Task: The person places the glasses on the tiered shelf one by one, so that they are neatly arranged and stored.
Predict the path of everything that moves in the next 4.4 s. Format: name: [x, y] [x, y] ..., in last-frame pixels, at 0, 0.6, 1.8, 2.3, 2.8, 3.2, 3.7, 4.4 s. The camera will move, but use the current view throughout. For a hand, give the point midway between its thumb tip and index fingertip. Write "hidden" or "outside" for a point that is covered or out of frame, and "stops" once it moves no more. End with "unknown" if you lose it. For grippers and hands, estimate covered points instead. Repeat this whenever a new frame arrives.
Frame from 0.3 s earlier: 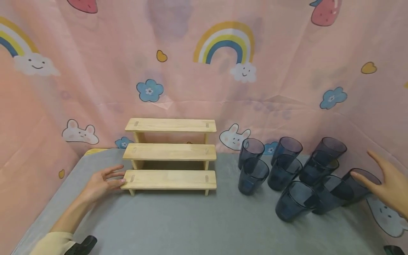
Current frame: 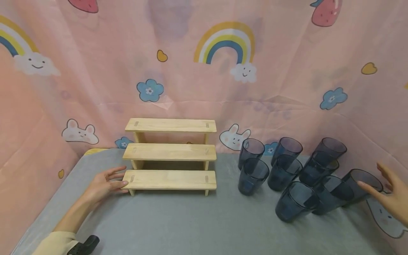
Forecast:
translucent dark purple glass: [358, 187] [358, 187] [359, 183] [369, 173] [367, 163] [358, 152] [330, 142] [285, 130]

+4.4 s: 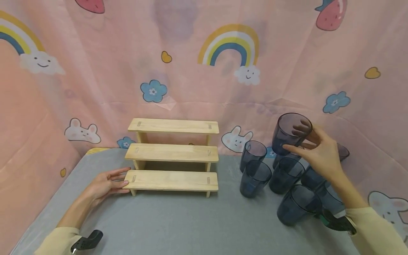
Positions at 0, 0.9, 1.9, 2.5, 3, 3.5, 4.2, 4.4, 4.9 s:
translucent dark purple glass: [291, 133] [244, 123] [194, 114] [167, 110] [153, 107] [140, 107] stops
right hand: [297, 134] [251, 122] [203, 112] [175, 108] [163, 104] [151, 104] [151, 106] [156, 110] [183, 118]

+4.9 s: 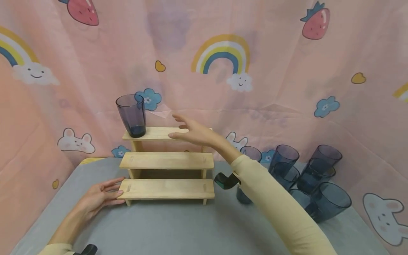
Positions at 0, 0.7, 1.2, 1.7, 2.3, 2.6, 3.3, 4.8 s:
translucent dark purple glass: [324, 159] [324, 159] [324, 159] [324, 159] [324, 159] [324, 159] [328, 158] [317, 126]
right hand: [178, 124] [236, 122] [291, 120] [332, 133] [345, 153] unknown

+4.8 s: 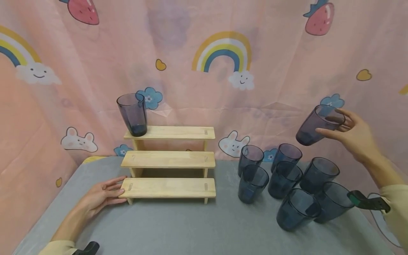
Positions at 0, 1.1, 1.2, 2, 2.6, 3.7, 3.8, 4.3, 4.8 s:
translucent dark purple glass: [319, 125] [247, 115] [241, 115] [202, 115] [182, 113] [171, 115] stops
right hand: [331, 118] [258, 109] [252, 109] [213, 109] [192, 107] [178, 106] [178, 106] [178, 106] [197, 102]

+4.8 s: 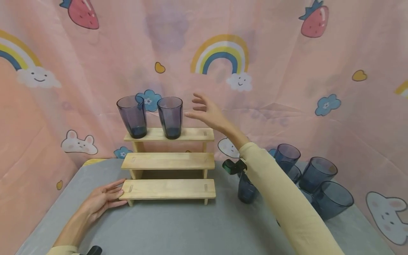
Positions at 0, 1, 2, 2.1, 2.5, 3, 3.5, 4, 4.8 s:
translucent dark purple glass: [332, 200] [332, 200] [332, 200] [332, 200] [332, 200] [329, 197] [342, 191] [348, 167] [297, 140]
right hand: [196, 104] [266, 124] [344, 165] [348, 172] [343, 188] [339, 192] [356, 187] [362, 164] [308, 137]

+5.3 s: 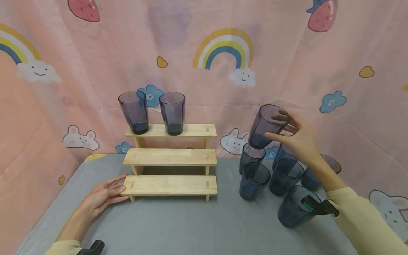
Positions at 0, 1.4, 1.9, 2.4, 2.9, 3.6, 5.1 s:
translucent dark purple glass: [268, 126] [216, 111] [211, 113] [208, 114] stops
right hand: [277, 122] [225, 107] [221, 106] [216, 106] [227, 107] [262, 125] [305, 199]

